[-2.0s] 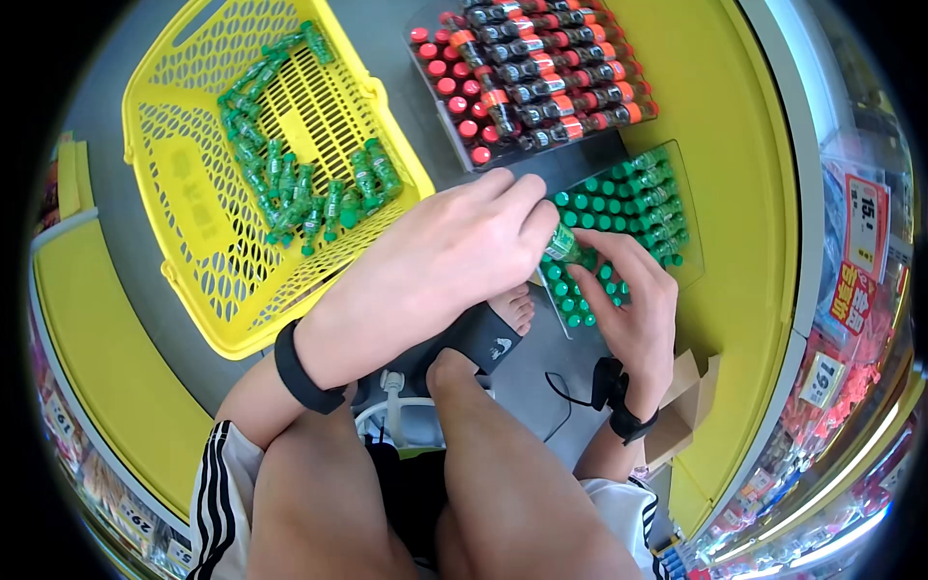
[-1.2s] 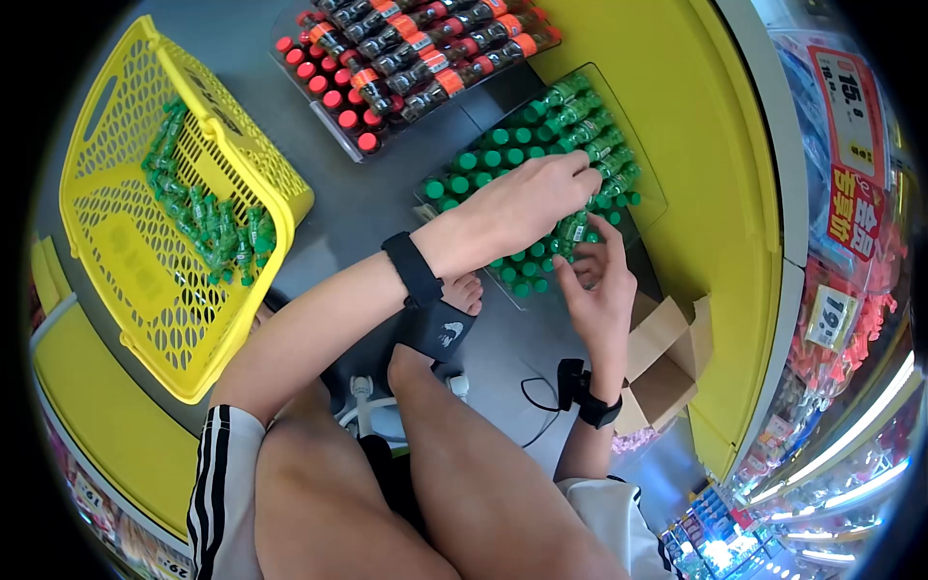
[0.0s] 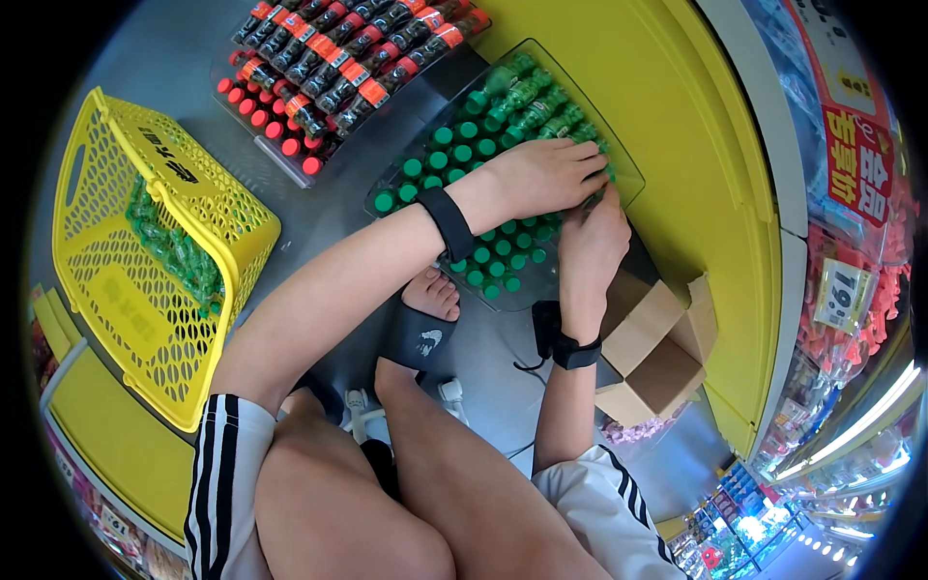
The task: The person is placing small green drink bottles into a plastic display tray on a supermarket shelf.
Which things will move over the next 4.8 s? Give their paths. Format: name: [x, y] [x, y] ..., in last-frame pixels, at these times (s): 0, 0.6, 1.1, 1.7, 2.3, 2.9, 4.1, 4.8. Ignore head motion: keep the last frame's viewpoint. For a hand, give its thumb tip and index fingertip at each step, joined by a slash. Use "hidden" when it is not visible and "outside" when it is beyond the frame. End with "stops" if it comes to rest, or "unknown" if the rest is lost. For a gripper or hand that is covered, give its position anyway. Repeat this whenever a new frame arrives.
small green drink bottles: [594, 190] [599, 178] [606, 175] [575, 161] stops
right hand: [578, 198]/[606, 179] [579, 194]/[608, 177] [582, 193]/[607, 183] [563, 201]/[570, 204] [426, 217]/[426, 195] [175, 271]/[169, 262] [202, 251]/[206, 252] [207, 249]/[206, 247]

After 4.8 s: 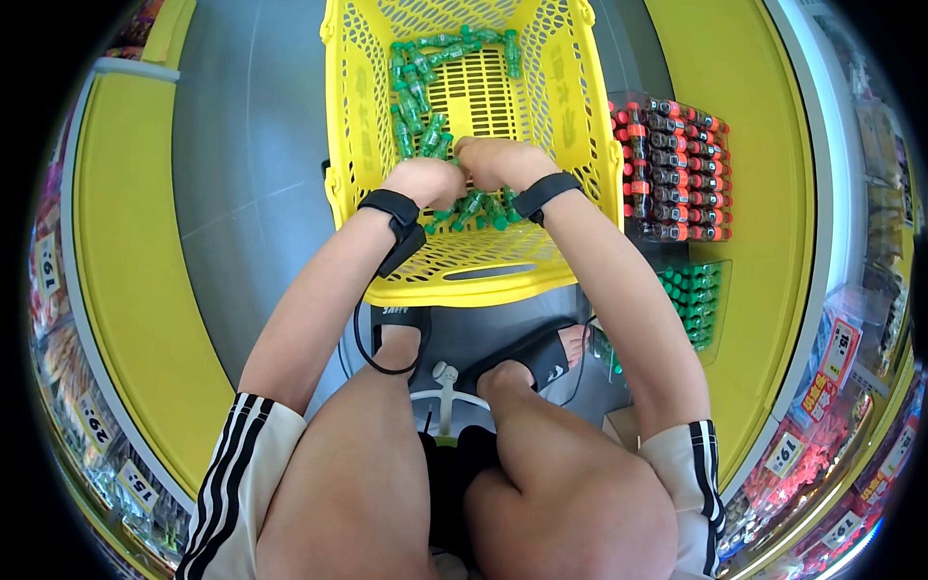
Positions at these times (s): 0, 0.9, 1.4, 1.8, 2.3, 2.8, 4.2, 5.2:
small green drink bottles: [461, 174] [470, 183] [479, 176] [518, 175] [576, 203] [638, 281] [691, 374] [697, 359]
left hand: [428, 193]/[462, 184] [432, 192]/[446, 180] [446, 168]/[454, 161] [494, 177]/[503, 153] [545, 210]/[558, 183] [604, 271]/[636, 250] [685, 361]/[702, 361] [677, 352]/[706, 349]
right hand: [479, 172]/[464, 165] [492, 195]/[472, 191] [526, 178]/[478, 175] [553, 193]/[553, 194] [613, 234]/[598, 224] [646, 330]/[644, 309] [680, 367]/[696, 367] [689, 362]/[705, 358]

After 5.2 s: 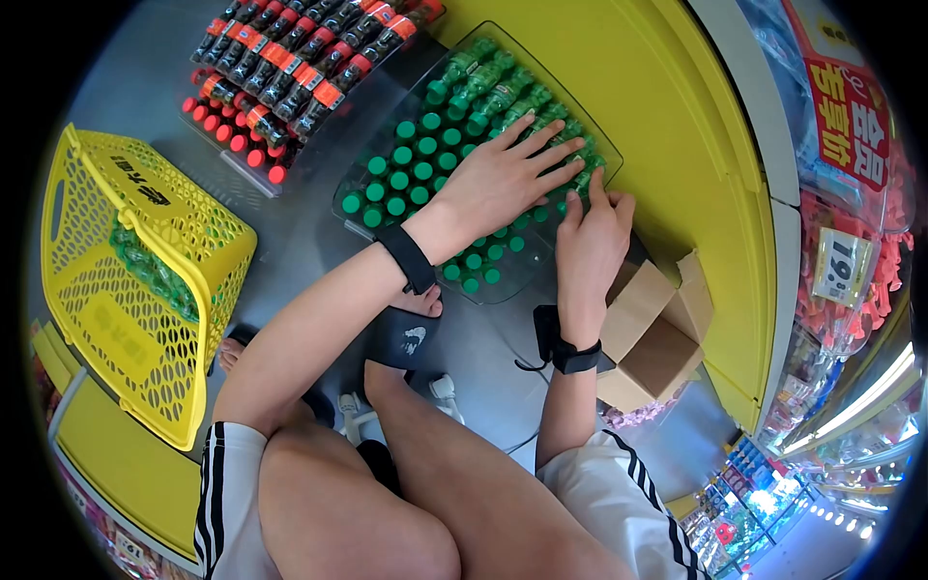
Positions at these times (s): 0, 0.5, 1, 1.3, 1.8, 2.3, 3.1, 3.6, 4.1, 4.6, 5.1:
small green drink bottles: [583, 181] [581, 176] [583, 173] [582, 171] [583, 176] [589, 157] [589, 157] hidden hidden hidden hidden
right hand: [571, 195]/[597, 169] [574, 186]/[598, 160] [573, 184]/[594, 157] [575, 183]/[605, 158] [569, 188]/[603, 165] [525, 162]/[550, 122] [523, 164]/[551, 116] [512, 152]/[525, 119] [417, 220]/[411, 211] [208, 305]/[176, 298] [137, 343]/[118, 339]

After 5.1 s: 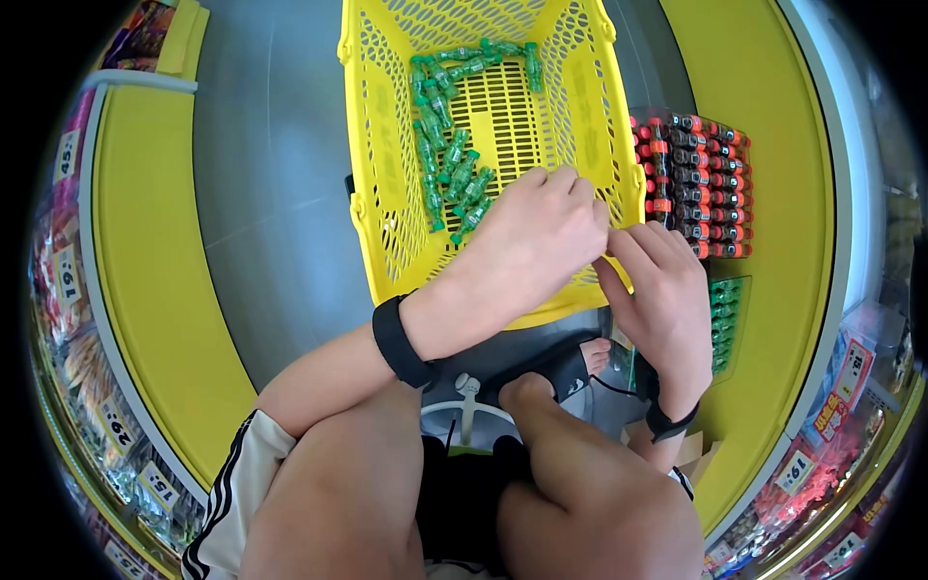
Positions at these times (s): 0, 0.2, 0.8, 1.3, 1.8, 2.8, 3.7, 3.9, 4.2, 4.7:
small green drink bottles: [432, 123] [432, 123] [432, 123] [432, 123] [445, 128] [495, 148] [523, 160] [532, 179] [571, 224] [670, 311]
left hand: [555, 232]/[569, 216] [535, 208]/[542, 191] [468, 155]/[461, 144] [463, 160]/[449, 139] [462, 165]/[466, 148] [491, 168]/[483, 152] [489, 149]/[496, 139] [501, 173]/[511, 145] [532, 205]/[552, 181] [650, 286]/[673, 271]
right hand: [602, 260]/[605, 241] [585, 237]/[582, 204] [523, 125]/[510, 114] [506, 130]/[479, 106] [481, 135]/[450, 123] [500, 140]/[502, 134] [548, 146]/[549, 144] [563, 178]/[564, 177] [588, 254]/[605, 244] [649, 334]/[668, 316]

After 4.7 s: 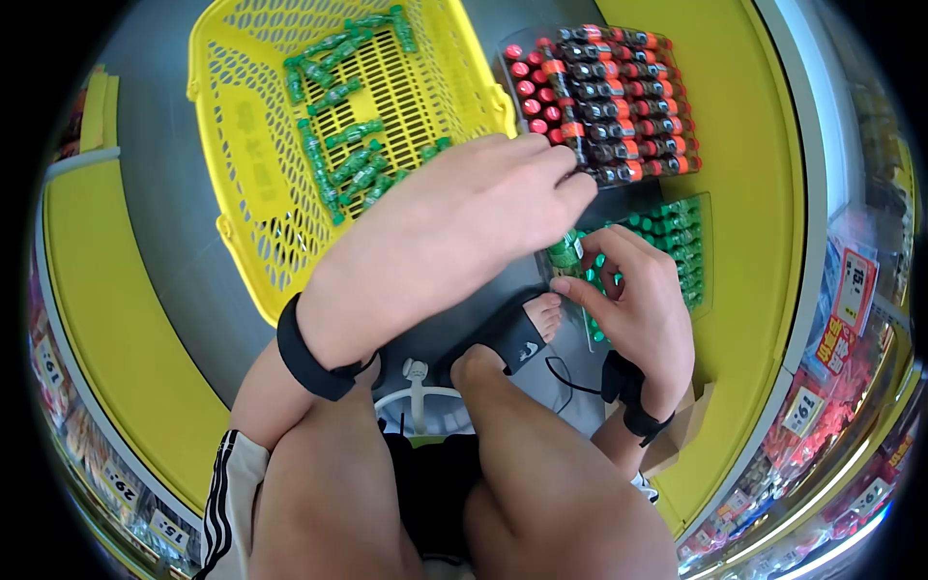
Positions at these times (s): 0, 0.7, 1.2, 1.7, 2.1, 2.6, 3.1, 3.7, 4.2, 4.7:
small green drink bottles: [566, 248] [634, 227] [654, 221] stops
left hand: [530, 222]/[551, 193] [635, 264]/[649, 255] [611, 237]/[623, 226] [612, 247]/[627, 234] [602, 250]/[614, 240] [599, 252]/[614, 241] [598, 253]/[612, 242] [606, 265]/[618, 256] [612, 264]/[625, 245] [456, 167]/[467, 123]
right hand: [563, 281]/[583, 255] [644, 277]/[647, 257] [645, 224]/[658, 209] [646, 216]/[662, 215] [641, 214]/[660, 213] [647, 217]/[666, 217] [646, 220]/[663, 218] [651, 225]/[658, 222] [616, 260]/[622, 235] [501, 197]/[499, 180]

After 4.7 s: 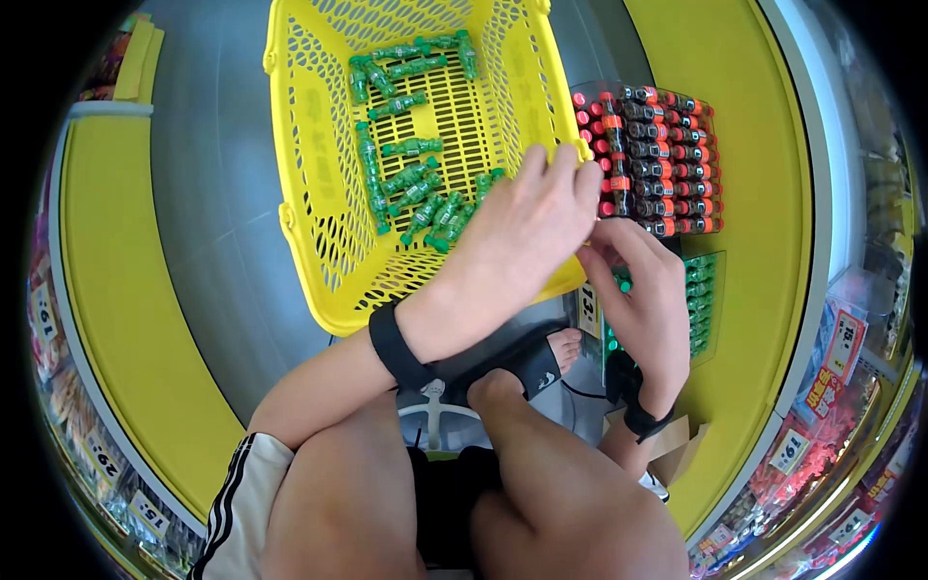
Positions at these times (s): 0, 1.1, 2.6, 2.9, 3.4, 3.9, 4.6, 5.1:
small green drink bottles: [410, 148] hidden [469, 143] [486, 173] [591, 241] [676, 318] [670, 298] [666, 289]
left hand: [542, 210]/[562, 173] [415, 157]/[425, 151] [425, 157]/[436, 154] [457, 173]/[456, 166] [545, 234]/[569, 208] [640, 301]/[655, 288] [648, 312]/[673, 295] [622, 309]/[637, 299]
right hand: [583, 245]/[585, 230] [460, 167]/[442, 151] [494, 170]/[492, 168] [528, 201]/[517, 196] [621, 287]/[610, 262] [661, 331]/[673, 299] [645, 318]/[659, 299] [656, 285]/[662, 286]

